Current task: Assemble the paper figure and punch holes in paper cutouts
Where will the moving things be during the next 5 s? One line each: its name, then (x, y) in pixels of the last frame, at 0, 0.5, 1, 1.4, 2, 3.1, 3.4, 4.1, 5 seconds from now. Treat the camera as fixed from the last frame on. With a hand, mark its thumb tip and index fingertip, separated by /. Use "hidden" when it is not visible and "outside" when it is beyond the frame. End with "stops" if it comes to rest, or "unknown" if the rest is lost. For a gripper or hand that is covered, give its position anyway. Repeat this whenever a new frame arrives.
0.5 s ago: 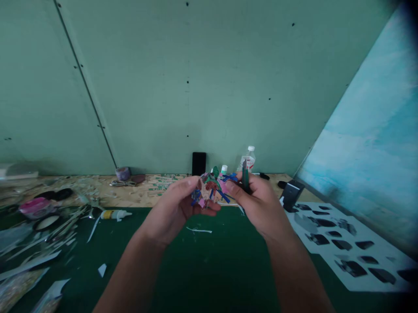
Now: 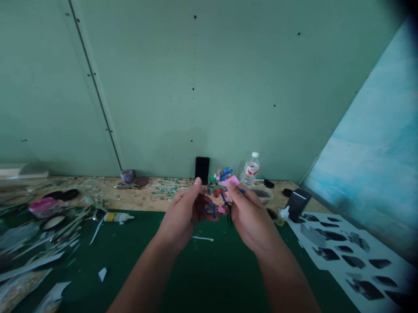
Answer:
colorful paper figure: (219, 193) (216, 201) (222, 199) (228, 204) (234, 217) (238, 223) (237, 223) (236, 221) (230, 214)
green craft knife: (229, 214) (229, 230) (204, 198) hidden hidden hidden hidden hidden hidden
left hand: (209, 181)/(214, 196) (219, 199)/(216, 207) (208, 185)/(207, 188) (220, 198)/(233, 202) (217, 206)/(236, 201) (218, 209)/(239, 194) (219, 210)/(239, 196) (219, 206)/(238, 195) (216, 201)/(227, 193)
right hand: (231, 184)/(218, 184) (225, 187)/(213, 185) (230, 184)/(227, 188) (236, 183)/(236, 190) (236, 190)/(234, 191) (237, 195)/(236, 202) (237, 195)/(238, 203) (237, 193)/(238, 205) (236, 188)/(235, 194)

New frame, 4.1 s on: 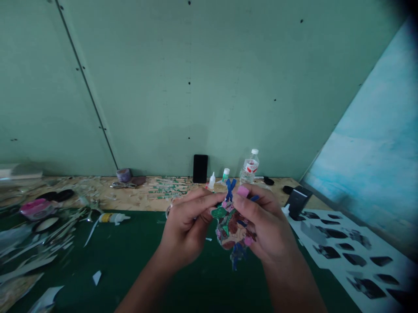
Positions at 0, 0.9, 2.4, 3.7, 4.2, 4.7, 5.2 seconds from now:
colorful paper figure: (233, 226) (227, 219) (230, 227) (224, 223) (228, 222) (227, 220) (225, 218)
left hand: (215, 209)/(236, 197) (211, 203)/(224, 194) (212, 207)/(230, 190) (214, 210)/(213, 224) (211, 203)/(215, 208) (217, 206)/(216, 208) (213, 201)/(212, 207)
right hand: (234, 195)/(235, 208) (233, 190)/(232, 196) (231, 195)/(231, 202) (218, 203)/(227, 221) (226, 194)/(231, 214) (226, 190)/(228, 206) (228, 191)/(235, 212)

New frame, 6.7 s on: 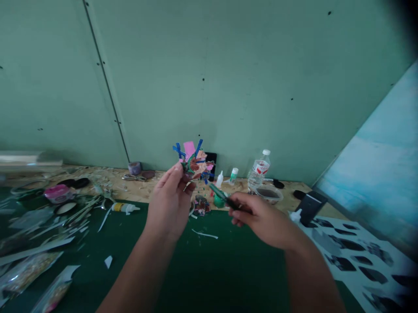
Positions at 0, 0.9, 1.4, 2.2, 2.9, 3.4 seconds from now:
colorful paper figure: (195, 162) (232, 195) (236, 199) (244, 208) stops
left hand: (185, 164)/(189, 165) (218, 182)/(218, 190) (220, 184)/(221, 192) (226, 186)/(223, 199) (223, 186)/(221, 200) (226, 186)/(222, 205)
right hand: (232, 211)/(227, 210) (244, 196)/(235, 197) unknown

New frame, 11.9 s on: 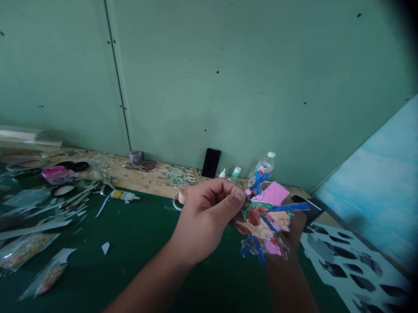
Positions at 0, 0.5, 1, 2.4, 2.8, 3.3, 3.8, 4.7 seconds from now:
colorful paper figure: (266, 220) (264, 218) (259, 219) (257, 220) (257, 220) (256, 219) (254, 219) (251, 211)
left hand: (247, 190)/(242, 206) (246, 190)/(243, 206) (242, 188)/(239, 205) (244, 190)/(240, 210) (243, 191)/(240, 210) (242, 190)/(239, 208) (241, 190)/(238, 208) (237, 187)/(234, 203)

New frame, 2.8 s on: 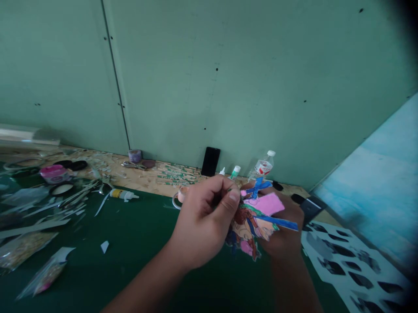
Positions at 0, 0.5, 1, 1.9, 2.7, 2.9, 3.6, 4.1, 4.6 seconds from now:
colorful paper figure: (256, 219) (256, 218) (254, 218) (250, 210) (251, 215) (251, 214) (248, 201) (238, 192) (236, 194)
left hand: (242, 190)/(239, 209) (241, 188)/(238, 207) (240, 189)/(237, 207) (236, 185)/(233, 202) (240, 187)/(235, 205) (239, 188)/(235, 204) (235, 184)/(235, 196) (234, 182)/(232, 182) (234, 184)/(231, 190)
right hand: (241, 206)/(258, 227) (241, 205)/(250, 221) (253, 207)/(247, 209) (239, 199)/(238, 203) (240, 199)/(245, 206) (239, 200)/(247, 208) (259, 184)/(255, 190) (253, 181)/(250, 183) (249, 188)/(243, 170)

